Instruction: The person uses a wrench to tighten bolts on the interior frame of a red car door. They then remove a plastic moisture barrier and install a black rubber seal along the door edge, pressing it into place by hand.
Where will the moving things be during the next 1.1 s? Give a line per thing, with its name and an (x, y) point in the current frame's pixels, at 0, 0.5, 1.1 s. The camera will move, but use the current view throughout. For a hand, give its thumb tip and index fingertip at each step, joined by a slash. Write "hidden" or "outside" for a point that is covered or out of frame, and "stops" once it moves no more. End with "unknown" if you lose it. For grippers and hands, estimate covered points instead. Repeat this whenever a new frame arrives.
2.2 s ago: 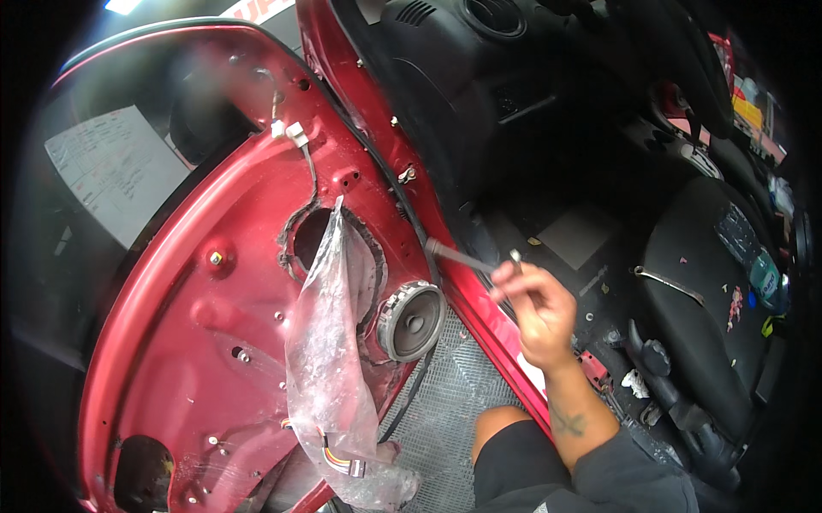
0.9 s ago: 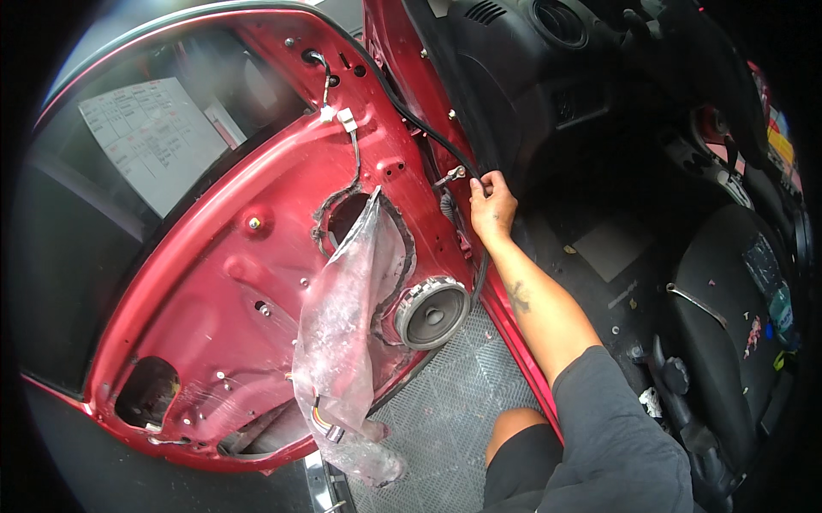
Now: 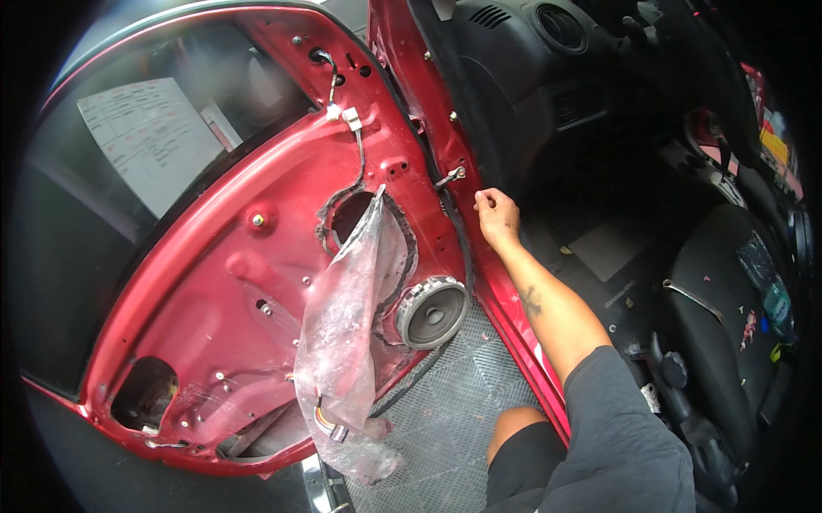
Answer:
metal T-handle socket wrench: hidden (358, 464) (412, 486)
red car door: (259, 254) (259, 254) (158, 395)
left hand: (367, 498)/(346, 490) (373, 485)/(375, 478) (221, 487)/(221, 486)
right hand: (479, 194)/(479, 199) (392, 463)/(385, 447) (415, 468)/(408, 476)

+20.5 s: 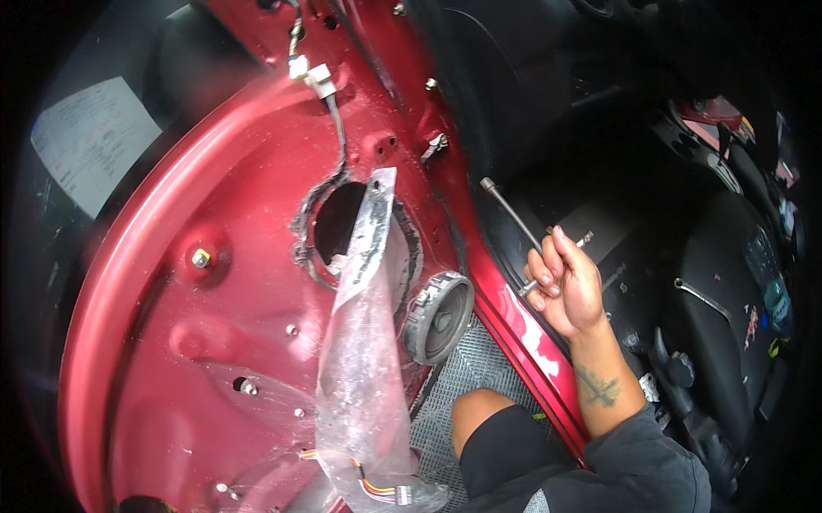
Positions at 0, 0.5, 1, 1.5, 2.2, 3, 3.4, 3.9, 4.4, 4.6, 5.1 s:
metal T-handle socket wrench: (524, 228) (576, 270) (553, 226) (480, 96) (432, 99) (427, 92) (433, 105) (428, 98) (433, 94) (436, 103) (431, 100)
right hand: (564, 226)/(562, 270) (608, 273)/(605, 310) (582, 248)/(569, 250) (507, 109)/(504, 115) (451, 105)/(451, 107) (451, 77)/(452, 92) (468, 108)/(463, 119) (464, 100)/(449, 106) (473, 98)/(455, 105) (478, 96)/(487, 111) (456, 80)/(472, 101)

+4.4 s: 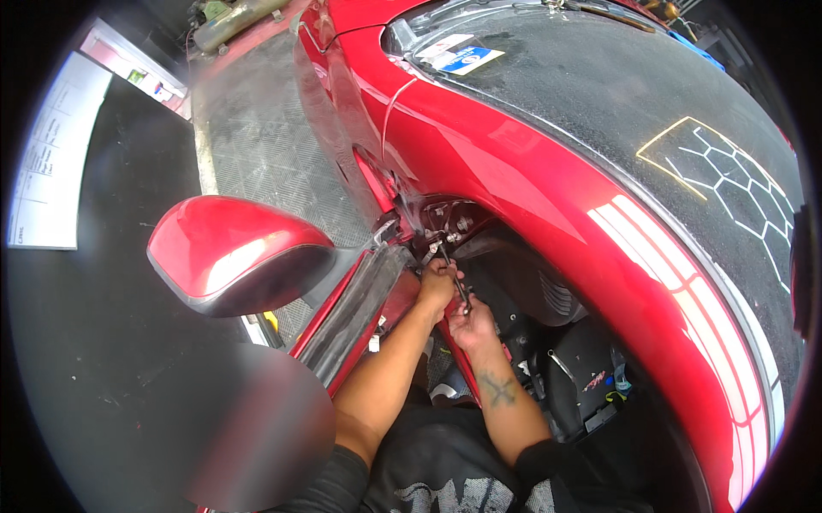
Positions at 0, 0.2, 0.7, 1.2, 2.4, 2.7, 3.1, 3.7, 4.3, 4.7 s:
metal T-handle socket wrench: (455, 277) (452, 289) (449, 291) (455, 285) (453, 280) (455, 283) (458, 296) (454, 283) (452, 287) (452, 289)
right hand: (478, 294)/(464, 296) (478, 314)/(480, 307) (471, 311)/(474, 308) (479, 300)/(473, 303) (476, 294)/(462, 298) (475, 303)/(470, 304) (458, 329)/(479, 308) (465, 314)/(473, 307) (463, 312)/(471, 305) (450, 336)/(476, 313)

